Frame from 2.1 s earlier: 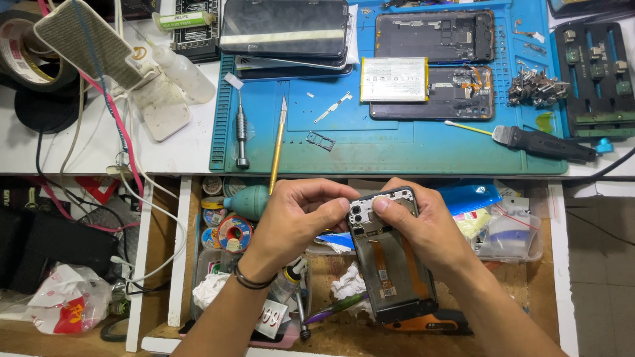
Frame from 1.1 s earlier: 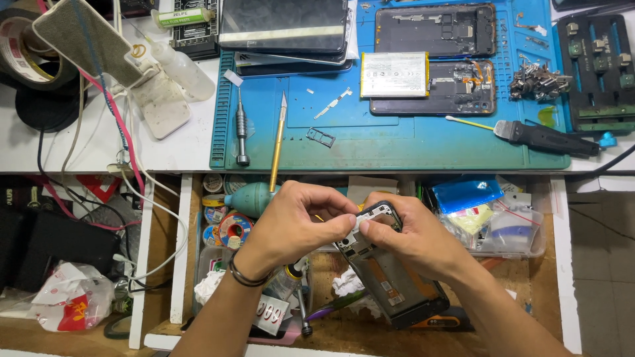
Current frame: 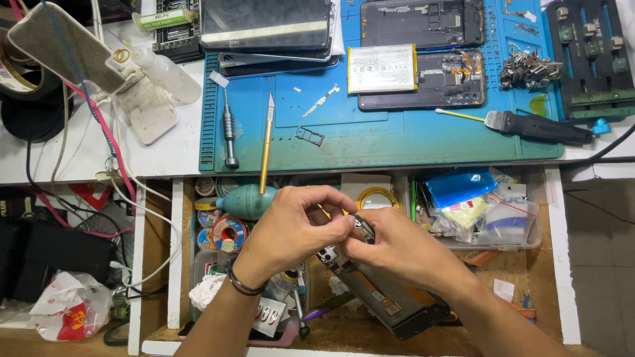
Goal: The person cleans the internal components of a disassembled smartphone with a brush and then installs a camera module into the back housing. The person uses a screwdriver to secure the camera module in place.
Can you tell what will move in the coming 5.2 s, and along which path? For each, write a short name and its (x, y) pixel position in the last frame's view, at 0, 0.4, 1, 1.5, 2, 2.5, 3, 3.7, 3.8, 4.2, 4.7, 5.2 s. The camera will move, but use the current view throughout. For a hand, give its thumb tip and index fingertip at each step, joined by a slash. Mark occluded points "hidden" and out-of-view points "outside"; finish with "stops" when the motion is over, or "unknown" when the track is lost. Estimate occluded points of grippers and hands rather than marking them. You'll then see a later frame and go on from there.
disassembled smartphone with orange flex cables: (382, 279) (382, 281) (377, 276) (368, 274) (362, 279) (357, 279) (369, 259) (369, 246) (368, 247) (362, 248) (355, 247) (356, 250)
left hand: (349, 223)/(355, 215) (349, 223)/(353, 220) (344, 226)/(348, 221) (341, 225)/(345, 220) (337, 226)/(341, 221) (339, 225)/(343, 221) (324, 193)/(331, 173) (354, 207)/(341, 194) (356, 208)/(341, 195) (351, 204)/(335, 194) (346, 204)/(332, 191) (343, 207)/(329, 192)
right hand: (343, 241)/(358, 254) (344, 248)/(367, 261) (339, 235)/(355, 248) (358, 221)/(354, 243) (360, 216)/(335, 225) (331, 241)/(344, 246) (345, 206)/(356, 220) (363, 195)/(362, 207) (361, 197)/(362, 208) (386, 194)/(366, 208) (358, 206)/(343, 197) (418, 196)/(367, 193)

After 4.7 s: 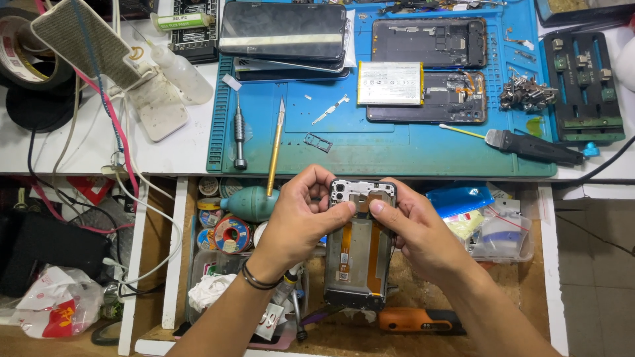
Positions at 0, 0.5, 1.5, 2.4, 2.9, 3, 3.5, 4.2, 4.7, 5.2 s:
disassembled smartphone with orange flex cables: (359, 244) (359, 247) (363, 242) (391, 229) (390, 228) (390, 229) (382, 227) (378, 228) stops
dark gray precision screwdriver: (238, 130) (238, 130) (238, 130) (238, 126) (185, 123) (189, 129) (212, 113) (253, 149) (232, 151) (232, 154)
gold-handled craft knife: (276, 147) (276, 147) (276, 147) (276, 147) (276, 147) (276, 147) (276, 147) (276, 147) (230, 134) (255, 140)
left hand: (350, 204)/(337, 191) (349, 206)/(335, 190) (356, 210)/(343, 193) (242, 153)/(228, 128) (198, 127)/(199, 113) (204, 134)/(204, 122) (239, 113)/(144, 59) (267, 149)/(219, 117) (248, 148)/(202, 134) (248, 147)/(204, 140)
right hand: (366, 203)/(351, 195) (420, 198)/(371, 194) (367, 196)/(358, 198) (400, 175)/(397, 181) (392, 175)/(386, 180) (390, 175)/(385, 180) (380, 176)/(374, 182) stops

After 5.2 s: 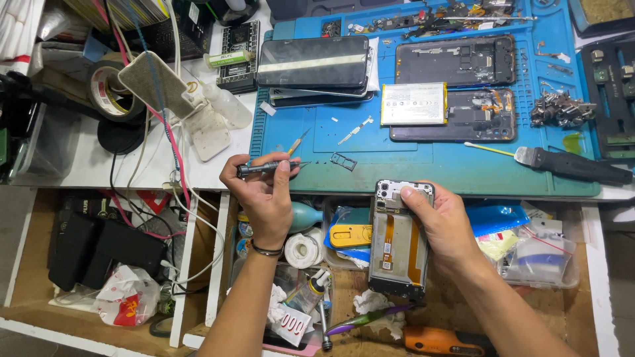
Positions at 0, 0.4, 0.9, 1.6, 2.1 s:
disassembled smartphone with orange flex cables: (400, 239) (400, 241) (389, 250) (393, 253) (394, 255)
dark gray precision screwdriver: (270, 168) (268, 168) (306, 190) (311, 181) (316, 179)
left hand: (283, 162)/(248, 156) (281, 163)/(243, 157) (323, 193)/(265, 168) (323, 181)/(280, 155) (325, 187)/(273, 141)
right hand: (401, 191)/(394, 193) (401, 193)/(393, 196) (387, 204)/(380, 205) (392, 203)/(387, 208) (392, 205)/(386, 209)

